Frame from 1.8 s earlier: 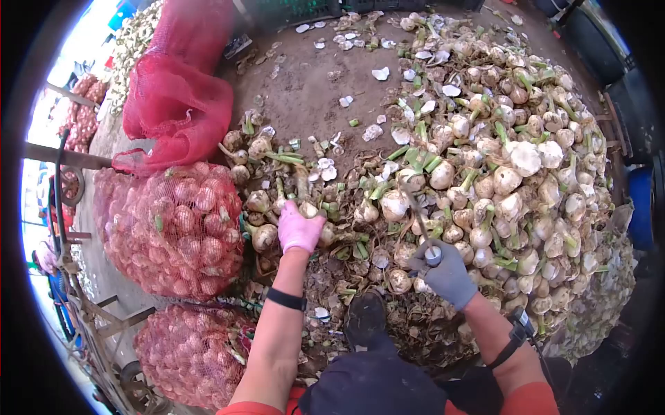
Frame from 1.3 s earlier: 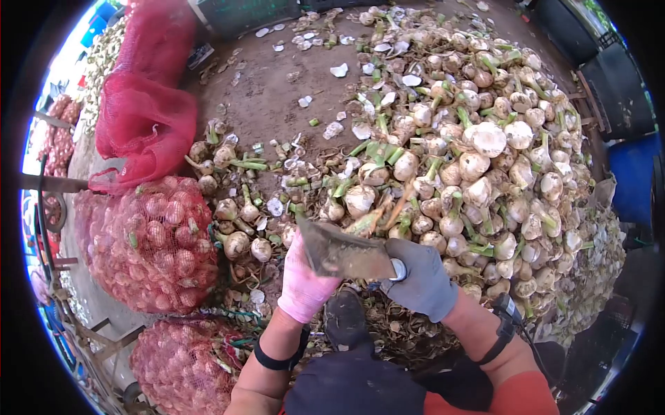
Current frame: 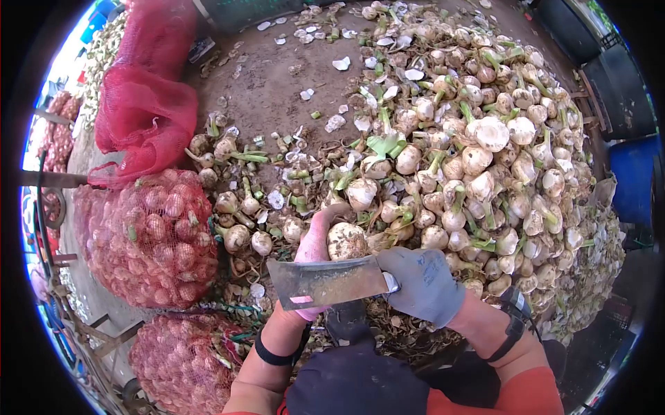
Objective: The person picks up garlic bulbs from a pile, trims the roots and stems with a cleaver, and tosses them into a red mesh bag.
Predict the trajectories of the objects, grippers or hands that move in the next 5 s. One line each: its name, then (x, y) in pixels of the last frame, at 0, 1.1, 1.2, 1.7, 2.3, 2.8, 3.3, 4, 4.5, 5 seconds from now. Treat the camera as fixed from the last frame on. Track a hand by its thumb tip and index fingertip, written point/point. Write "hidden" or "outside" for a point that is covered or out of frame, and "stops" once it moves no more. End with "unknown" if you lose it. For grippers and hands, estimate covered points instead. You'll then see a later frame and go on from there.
steel cleaver: (330, 282) (397, 192) (393, 195) (323, 279) (357, 250) (360, 244) (413, 208) (398, 210) (384, 237) (393, 239)
garlic bulb: (347, 242) (465, 156) (426, 151) stops
garlic bulb: (262, 243) (261, 241) (264, 242) (343, 246) (350, 277) hidden hidden hidden hidden hidden
garlic bulb: (294, 229) (294, 229) (294, 229) (294, 229) (294, 229) (310, 234) (324, 254) (303, 238) (317, 263) (332, 231)
left hand: (373, 267)/(348, 212) (265, 254)/(251, 231) (266, 252)/(253, 231) (368, 273)/(342, 226) (366, 288)/(350, 253) (321, 243)/(308, 215) (325, 250)/(338, 235) (317, 246)/(304, 223) (345, 279)/(328, 242) (357, 256)/(327, 206)
right hand: (383, 283)/(378, 263) (386, 247)/(396, 234) (383, 249)/(392, 235) (377, 284)/(370, 263) (388, 259)/(393, 243) (385, 261)/(392, 246) (395, 242)/(404, 236) (384, 255)/(391, 248) (382, 261)/(386, 251) (382, 271)/(387, 263)

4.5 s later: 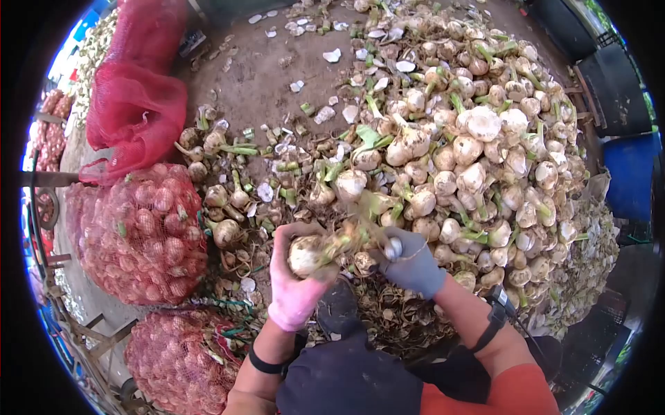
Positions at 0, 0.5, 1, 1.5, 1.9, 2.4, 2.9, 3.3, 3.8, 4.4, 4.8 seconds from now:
steel cleaver: (374, 228) (383, 231) (328, 280) (387, 194) (393, 191) (359, 219) (376, 220) (359, 213) (320, 277) (337, 275) (391, 178)
garlic bulb: (306, 255) (322, 222) (345, 235) (364, 285) hidden hidden hidden hidden hidden hidden hidden
garlic bulb: (322, 194) (322, 194) (322, 194) (322, 194) (320, 194) (306, 230) (307, 237) (317, 224) (342, 237) (339, 251) (405, 186)
left hand: (334, 270)/(316, 233) (346, 247)/(315, 197) (366, 256)/(342, 212) (380, 298)/(366, 249) (331, 207)/(320, 181) (303, 233)/(312, 205) (331, 257)/(313, 215) (337, 240)/(317, 203) (359, 247)/(352, 222) (360, 284)/(345, 241) (279, 156)/(263, 124)
right hand: (373, 253)/(377, 242) (373, 263)/(378, 255) (374, 279)/(373, 261) (396, 230)/(401, 226) (381, 244)/(389, 241) (367, 255)/(376, 246) (379, 248)/(385, 245) (374, 260)/(382, 252) (374, 281)/(372, 260) (373, 260)/(372, 250) (380, 243)/(384, 232)

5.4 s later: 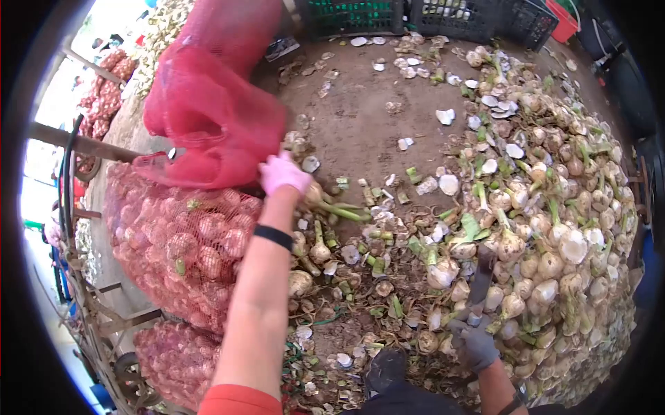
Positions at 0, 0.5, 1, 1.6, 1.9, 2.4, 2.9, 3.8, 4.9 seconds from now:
steel cleaver: (482, 278) (481, 278) (483, 279) (481, 278) (479, 277) (479, 279) (481, 280) (481, 286) (449, 314)
empty red mesh bag: (216, 124) (312, 195) (242, 61) (311, 134) stops
leafy garlic scrap: hidden hidden (347, 150) (369, 179) (303, 292) outside hidden hidden hidden
garlic bulb: (298, 283) (298, 283) (298, 283) (298, 283) (298, 283) (298, 283) (296, 277) (368, 316) (376, 323)
left hand: (311, 178)/(287, 160) (344, 289)/(330, 265) (239, 33)/(217, 30) (367, 196)/(370, 180) (272, 287)/(280, 278) outside (298, 270)/(279, 252) (358, 322)/(375, 308) (395, 336)/(386, 315)
right hand: (459, 327)/(461, 318) (454, 326)/(458, 322) (456, 323)/(457, 321) (453, 325)/(458, 321) (457, 322)/(458, 320) (456, 322)/(454, 321) (458, 327)/(457, 325) (455, 333)/(458, 331) (432, 347)/(440, 345)

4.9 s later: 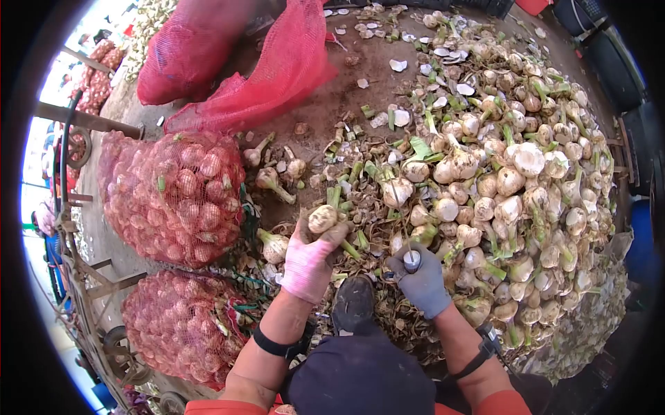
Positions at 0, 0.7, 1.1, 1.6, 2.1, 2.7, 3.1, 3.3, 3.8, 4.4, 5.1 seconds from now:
steel cleaver: (404, 226) (430, 197) (403, 192) (345, 259) (420, 189) (453, 179) (413, 195) (382, 210) (360, 250) (437, 185) (416, 195)
garlic bulb: (296, 167) (304, 167) (333, 207) (362, 225) (372, 267) hidden hidden hidden hidden hidden hidden
garlic bulb: (267, 178) (267, 178) (267, 178) (267, 178) (267, 178) (256, 171) (315, 186) (333, 193) (386, 214) (380, 248) (360, 224)
left hand: (339, 227)/(332, 210) (303, 178)/(299, 155) (331, 198)/(351, 189) (382, 243)/(373, 204) (389, 260)/(377, 232) (277, 181)/(256, 162) (300, 202)/(302, 189) (371, 235)/(369, 196) (405, 244)/(390, 191) (405, 270)/(392, 221) (342, 205)/(367, 208)
right hand: (390, 263)/(399, 261) (397, 256)/(406, 254) (390, 254)/(400, 250) (404, 274)/(401, 255) (429, 233)/(438, 224) (429, 230)/(438, 230) (411, 240)/(417, 236) (414, 248)/(413, 229) (418, 272)/(413, 249) (455, 225)/(457, 218) (433, 238)/(435, 229)

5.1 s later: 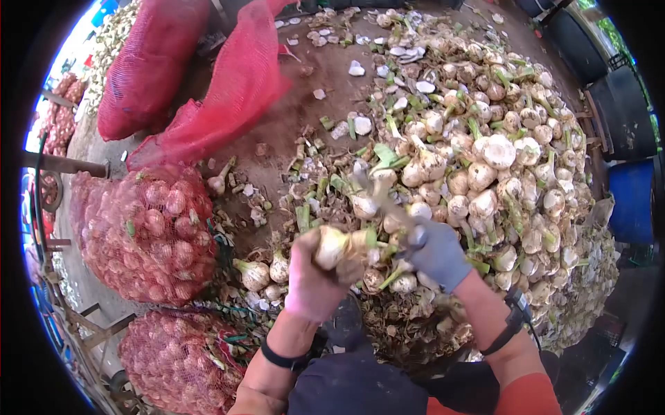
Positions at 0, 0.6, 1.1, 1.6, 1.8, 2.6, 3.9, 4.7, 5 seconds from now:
steel cleaver: (387, 205) (426, 175) (382, 218) (407, 216) (399, 215) (345, 268) (377, 242) (392, 241) (379, 250)
garlic bulb: (216, 185) (212, 175) (293, 217) (329, 226) (353, 210) (364, 231) hidden hidden hidden
garlic bulb: (304, 260) (304, 260) (304, 260) hidden hidden hidden (343, 260) (326, 233) (347, 247)
left hand: (311, 231)/(337, 230) (236, 181)/(223, 164) (299, 224)/(297, 208) (340, 232)/(342, 215) (334, 225)/(331, 213) (388, 262)/(362, 214) (358, 283)/(347, 238) (347, 256)/(317, 208) (375, 269)/(349, 215)
right hand: (410, 246)/(410, 236) (410, 230)/(420, 225) (396, 254)/(400, 244) (415, 254)/(422, 241) (410, 253)/(417, 244) (402, 277)/(397, 258) (403, 271)/(409, 259) (411, 276)/(415, 268) (413, 277)/(412, 264)

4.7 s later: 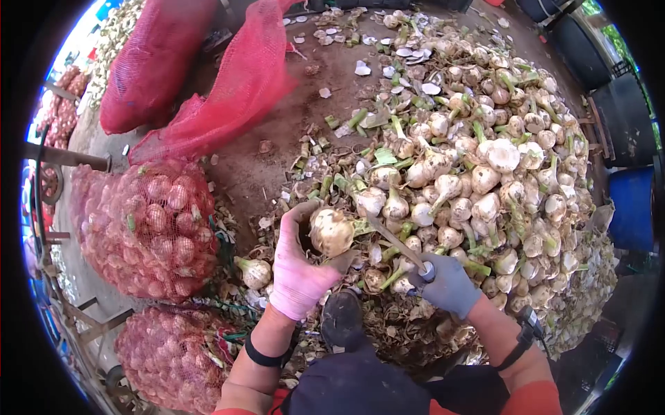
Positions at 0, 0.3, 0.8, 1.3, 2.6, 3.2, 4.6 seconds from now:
steel cleaver: (395, 242) (383, 250) (358, 296) (420, 217) (432, 245) (387, 244) (447, 225)
garlic bulb: (331, 232) (353, 247) (374, 257) (369, 256) hidden hidden hidden
garlic bulb: (286, 265) (286, 265) (286, 265) (286, 265) (332, 264) (345, 236) hidden
left hand: (352, 256)/(323, 206) (380, 269)/(355, 214) (396, 288)/(374, 234) (404, 288)/(384, 235) (358, 275)/(335, 230) (372, 263)/(348, 205) (262, 284)/(259, 255)
right hand: (414, 277)/(418, 270) (416, 278)/(416, 265) (408, 291)/(407, 273) (435, 246)/(441, 235) (417, 271)/(421, 262) (414, 277)/(416, 263) (431, 250)/(439, 244)

